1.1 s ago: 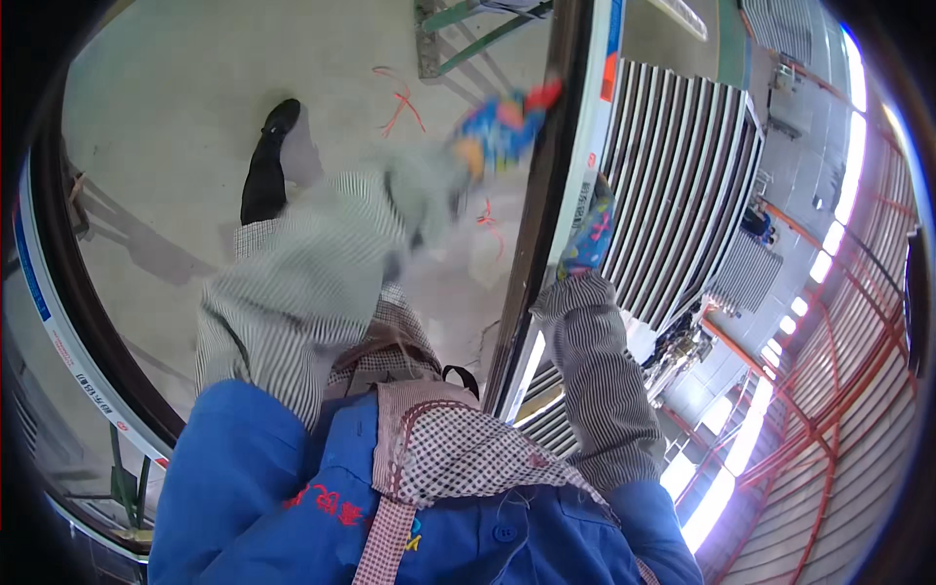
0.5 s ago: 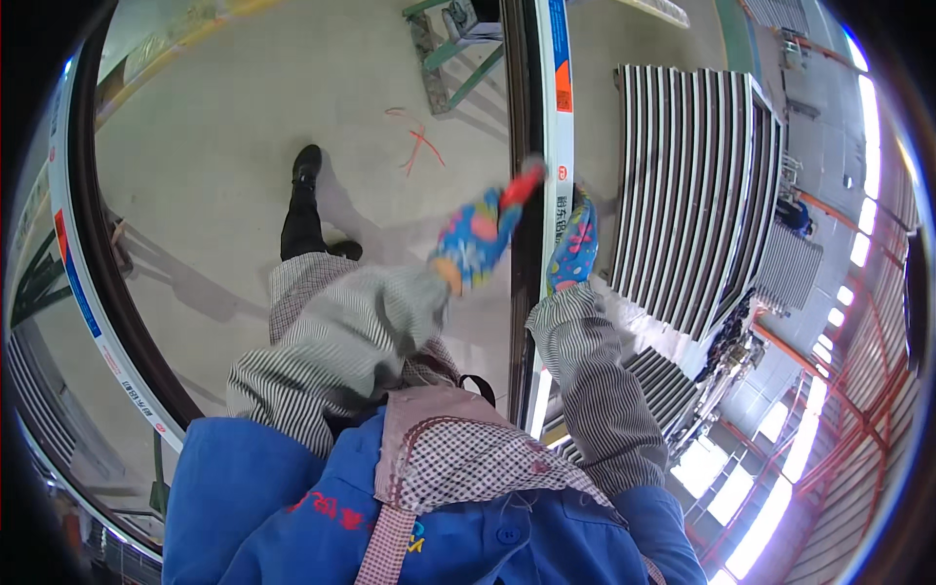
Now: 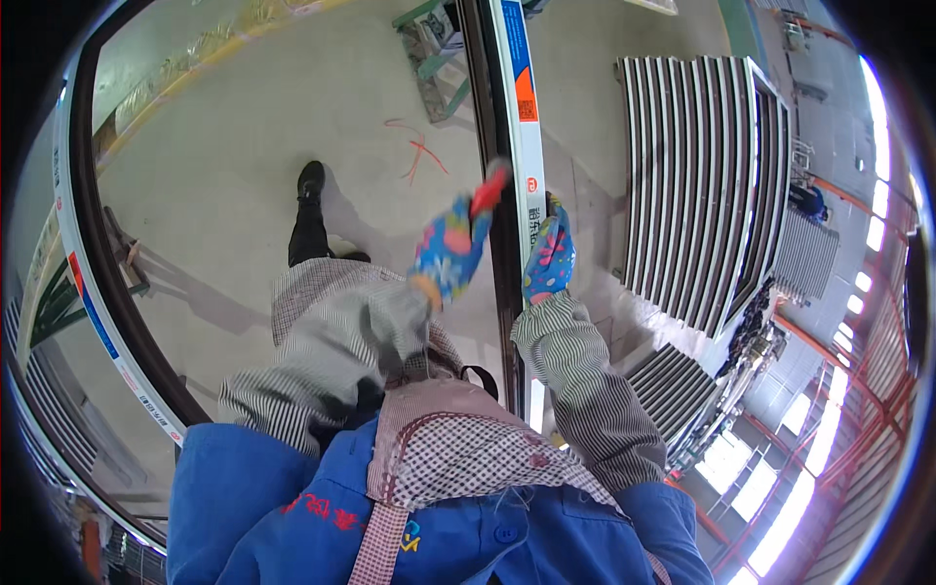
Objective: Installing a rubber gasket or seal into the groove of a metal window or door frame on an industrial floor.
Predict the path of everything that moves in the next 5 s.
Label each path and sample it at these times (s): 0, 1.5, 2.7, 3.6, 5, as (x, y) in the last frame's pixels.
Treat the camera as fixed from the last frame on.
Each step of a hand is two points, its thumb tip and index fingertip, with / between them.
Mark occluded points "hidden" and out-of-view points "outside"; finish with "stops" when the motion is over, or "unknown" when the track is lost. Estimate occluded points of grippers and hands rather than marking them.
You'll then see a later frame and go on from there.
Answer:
red-handled scissors: (490, 190) outside (312, 26) (460, 52) hidden
left hand: (486, 212)/(471, 212) outside/(473, 10) outside outside outside
right hand: (548, 215)/(543, 195) (543, 109)/(539, 93) (489, 85)/(505, 46) (475, 38)/(469, 47) outside

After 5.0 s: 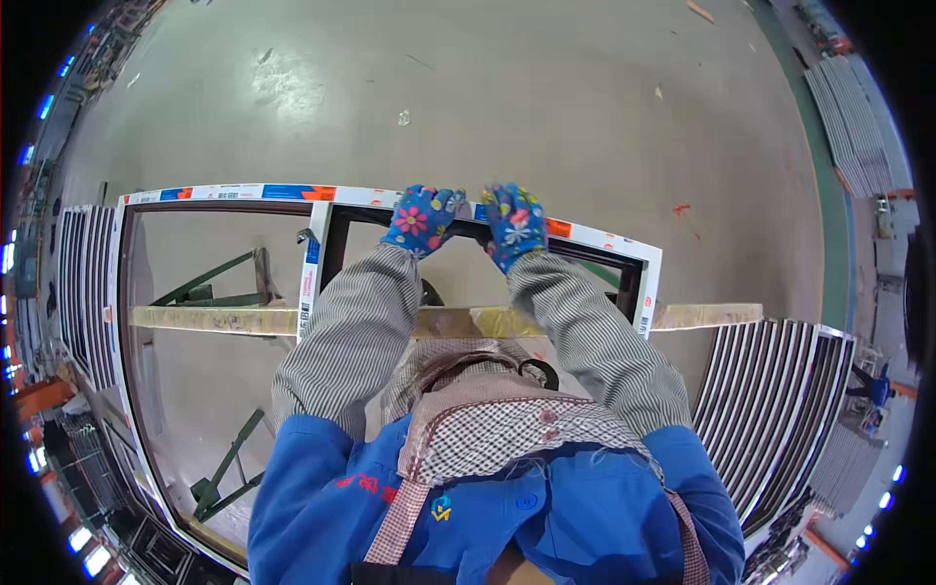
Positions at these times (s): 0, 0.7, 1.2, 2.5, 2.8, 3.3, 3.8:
black rubber gasket strip: (468, 230) (436, 224) (417, 220) hidden (452, 225) stops
left hand: (455, 228)/(460, 193) (424, 220)/(427, 197) (405, 218)/(408, 193) (326, 286)/(291, 256) (332, 295)/(296, 265) (319, 342)/(282, 315) (317, 447)/(300, 437)
right hand: (487, 234)/(494, 192) (452, 224)/(456, 203) (427, 221)/(433, 199) (374, 205)/(370, 183) (355, 203)/(351, 190) (576, 245)/(573, 218) (622, 353)/(647, 336)

